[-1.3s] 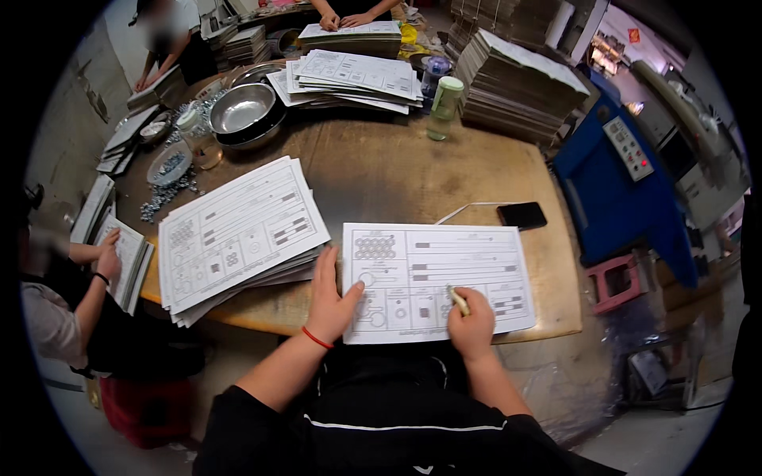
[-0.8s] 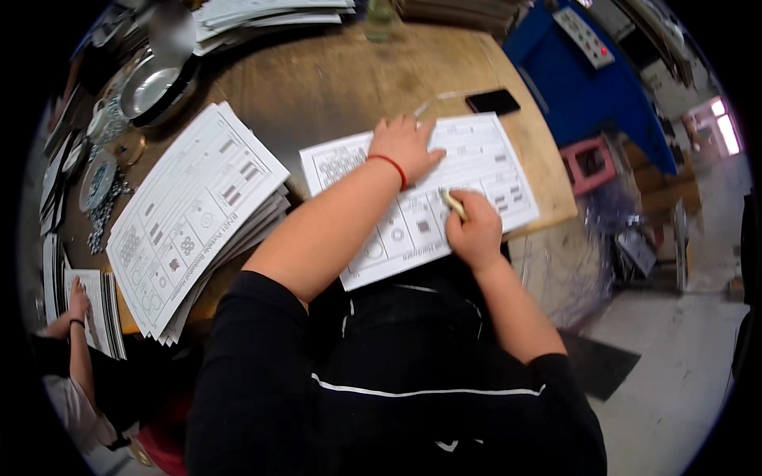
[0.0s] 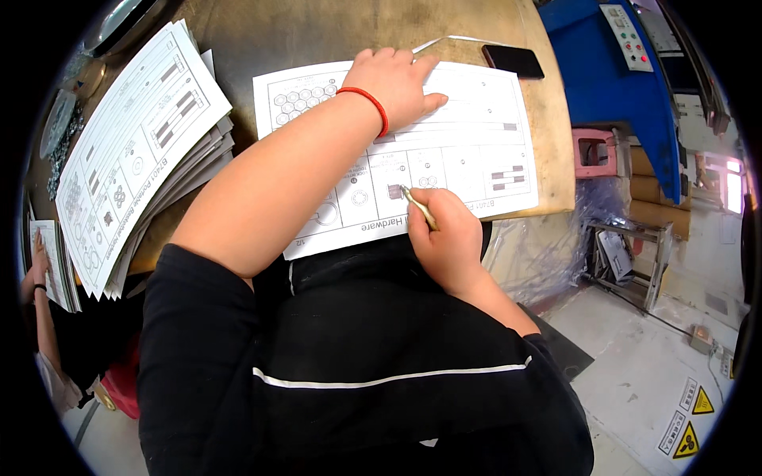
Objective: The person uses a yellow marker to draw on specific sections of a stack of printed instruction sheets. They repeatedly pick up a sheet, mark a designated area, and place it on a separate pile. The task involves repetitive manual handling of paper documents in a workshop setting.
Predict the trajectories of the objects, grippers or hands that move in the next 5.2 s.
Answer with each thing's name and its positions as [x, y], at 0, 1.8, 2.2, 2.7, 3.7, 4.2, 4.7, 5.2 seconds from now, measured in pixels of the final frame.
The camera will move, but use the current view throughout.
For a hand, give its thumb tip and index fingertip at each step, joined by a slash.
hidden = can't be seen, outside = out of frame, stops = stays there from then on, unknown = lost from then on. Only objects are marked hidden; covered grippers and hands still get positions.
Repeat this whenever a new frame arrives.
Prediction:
yellow marker: [420, 209] [518, 195] [523, 192] [514, 178] [498, 153] [500, 157] [488, 152] [428, 206]
printed instruction sheet: [399, 152] [396, 145] [399, 142] [329, 106] [88, 140] [95, 149] stops
printed instruction sheet: hidden hidden hidden [53, 180] [98, 138] [132, 161] [137, 149] [137, 149]
left hand: [438, 95]/[428, 58] [258, 174]/[255, 176] [270, 205]/[279, 190] [160, 185]/[160, 156] [57, 239]/[57, 257] [63, 275]/[59, 257] [146, 186]/[124, 156] unknown
right hand: [412, 207]/[415, 197] [513, 203]/[520, 183] [519, 202]/[525, 181] [502, 171]/[501, 152] [499, 166]/[499, 145] [500, 169]/[501, 147] [489, 161]/[489, 141] [419, 205]/[421, 193]

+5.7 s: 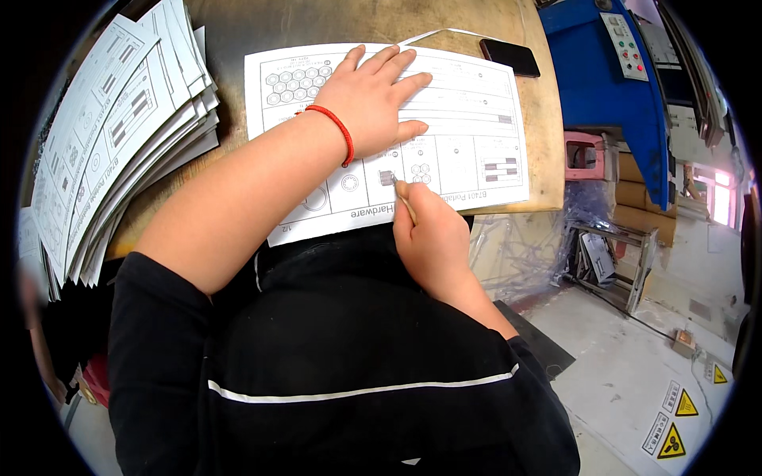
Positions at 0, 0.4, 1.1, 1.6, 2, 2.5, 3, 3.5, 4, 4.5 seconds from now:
yellow marker: [406, 203] [405, 199] [398, 207] [504, 191] [506, 195] [528, 195] [537, 189] [517, 191] [542, 199] [413, 185]
printed instruction sheet: [393, 137] [393, 137] [393, 137] [393, 137] [391, 132] [257, 42] [124, 122] stops
printed instruction sheet: hidden hidden hidden hidden hidden [458, 145] [458, 145] [409, 127] [408, 133] [395, 127]
left hand: [419, 121]/[424, 73] [423, 119]/[427, 72] [421, 122]/[424, 74] [282, 177]/[278, 167] [255, 184]/[252, 182] [91, 187]/[84, 160] [85, 214]/[73, 193] [287, 182]/[272, 135] [302, 183]/[271, 123] [384, 207]/[380, 137]
right hand: [400, 202]/[400, 193] [392, 198]/[393, 188] [389, 206]/[392, 197] [498, 200]/[506, 179] [504, 203]/[511, 185] [522, 202]/[529, 179] [527, 199]/[535, 177] [512, 202]/[519, 175] [525, 201]/[539, 183] [405, 185]/[407, 173]

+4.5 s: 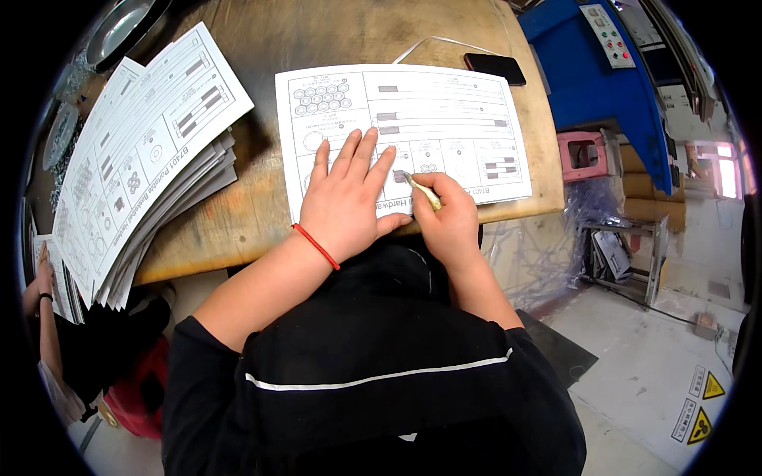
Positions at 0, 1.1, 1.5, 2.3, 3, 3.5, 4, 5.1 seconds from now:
yellow marker: [425, 192] [407, 192] [408, 203] [514, 195] [536, 185] [467, 165] [431, 194] [409, 192]
printed instruction sheet: [405, 139] [405, 139] [405, 139] [408, 142] [403, 92] [137, 138] stops
left hand: [399, 215]/[390, 149] [393, 205]/[391, 149] [392, 207]/[390, 150] [295, 205]/[292, 211] [274, 200]/[278, 177] [99, 219]/[70, 208] [386, 227]/[386, 151] [385, 219]/[385, 150]
right hand: [417, 192]/[418, 181] [402, 190]/[401, 181] [403, 204]/[403, 194] [509, 200]/[515, 183] [526, 191]/[531, 171] [460, 167]/[459, 150] [421, 192]/[423, 184] [402, 193]/[404, 186]

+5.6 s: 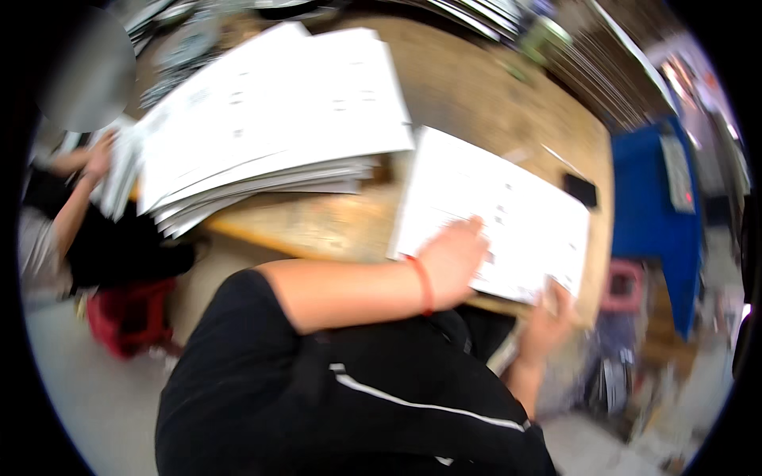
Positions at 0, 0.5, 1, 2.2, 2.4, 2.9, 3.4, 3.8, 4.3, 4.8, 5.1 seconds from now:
yellow marker: [545, 296] [599, 320] [536, 277] [484, 291] [484, 287] [481, 280] [482, 286] [557, 314] [560, 315] [534, 294] [507, 289]
printed instruction sheet: [498, 218] [190, 30] [255, 123] [255, 123] [255, 123] [255, 123] [255, 123] [255, 123] [255, 123] hidden hidden
printed instruction sheet: hidden [491, 231] [491, 231] [491, 231] [491, 231] [491, 231] [491, 231] [492, 238] [493, 222] [268, 110] [260, 118]
left hand: [467, 286]/[481, 245] [170, 137]/[158, 95] [309, 206]/[312, 165] [464, 291]/[487, 236] [463, 289]/[488, 238] [463, 287]/[488, 238] [454, 287]/[479, 241] [375, 247]/[369, 248] [378, 266]/[384, 262] [160, 174]/[143, 158] [343, 199]/[345, 143]
right hand: [538, 295]/[549, 285] [599, 315]/[607, 306] [528, 277]/[535, 267] [477, 290]/[482, 285] [476, 283]/[481, 278] [473, 276]/[478, 270] [483, 290]/[487, 277] [547, 317]/[558, 303] [550, 317]/[563, 301] [526, 301]/[534, 280] [504, 294]/[515, 275]

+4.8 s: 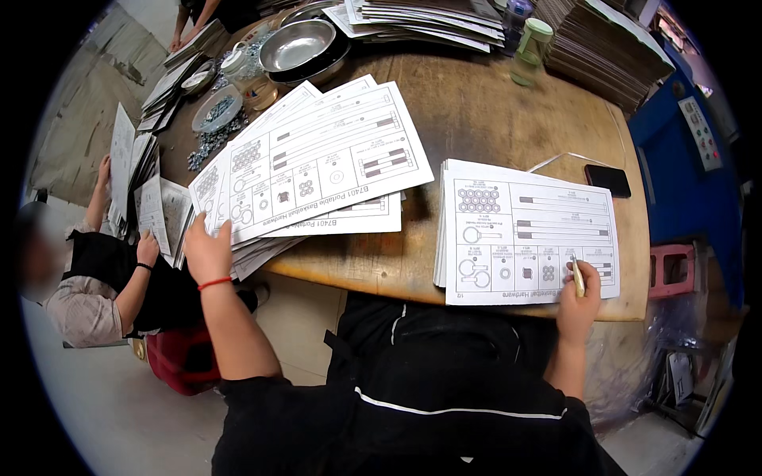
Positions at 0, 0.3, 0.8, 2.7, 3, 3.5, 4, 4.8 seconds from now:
yellow marker: [577, 277] [550, 277] [551, 271] [606, 289] [610, 296] [613, 295] [548, 280] [539, 278]
printed instruction sheet: [532, 236] [532, 236] [532, 236] [532, 236] [529, 247] [437, 155] [300, 172] [300, 172]
left hand: [227, 223]/[208, 211] [391, 223]/[383, 175] [510, 298]/[520, 243] [432, 265]/[429, 265] [448, 279]/[450, 285] [269, 217]/[269, 201] [409, 267]/[402, 225] [515, 300]/[523, 244]
right hand: [571, 285]/[574, 264] [549, 283]/[554, 262] [541, 273]/[548, 260] [602, 298]/[608, 282] [605, 301]/[614, 285] [608, 303]/[614, 285] [547, 289]/[553, 269] [533, 279]/[535, 272]

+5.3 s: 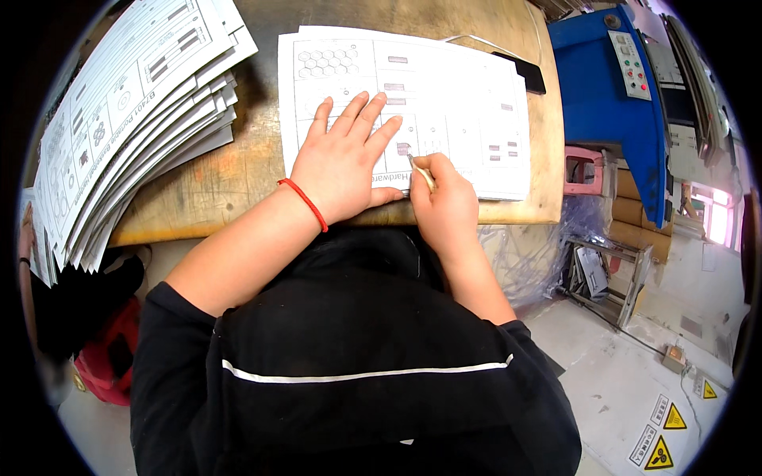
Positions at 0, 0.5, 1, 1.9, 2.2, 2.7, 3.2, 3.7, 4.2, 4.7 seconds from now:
yellow marker: [424, 174] [404, 160] [466, 170] [535, 170] [473, 155] [452, 151] [420, 166] [415, 180] [410, 167] [403, 180]
printed instruction sheet: [405, 115] [405, 115] [405, 115] [379, 24] [108, 91] [116, 91] stops
left hand: [393, 187]/[396, 116] [388, 182]/[393, 117] [340, 163]/[331, 128] [215, 144]/[219, 126] [35, 232]/[32, 224] [363, 172]/[378, 113] [393, 191]/[391, 118] [393, 187]/[389, 119] [392, 181]/[391, 116] [386, 180]/[392, 116]
right hand: [415, 173]/[418, 166] [399, 160]/[403, 153] [458, 173]/[462, 155] [523, 174]/[533, 152] [465, 160]/[465, 138] [441, 153]/[443, 140] [413, 165]/[415, 156] [410, 178]/[412, 172] [402, 166]/[405, 156] [396, 178]/[400, 170]

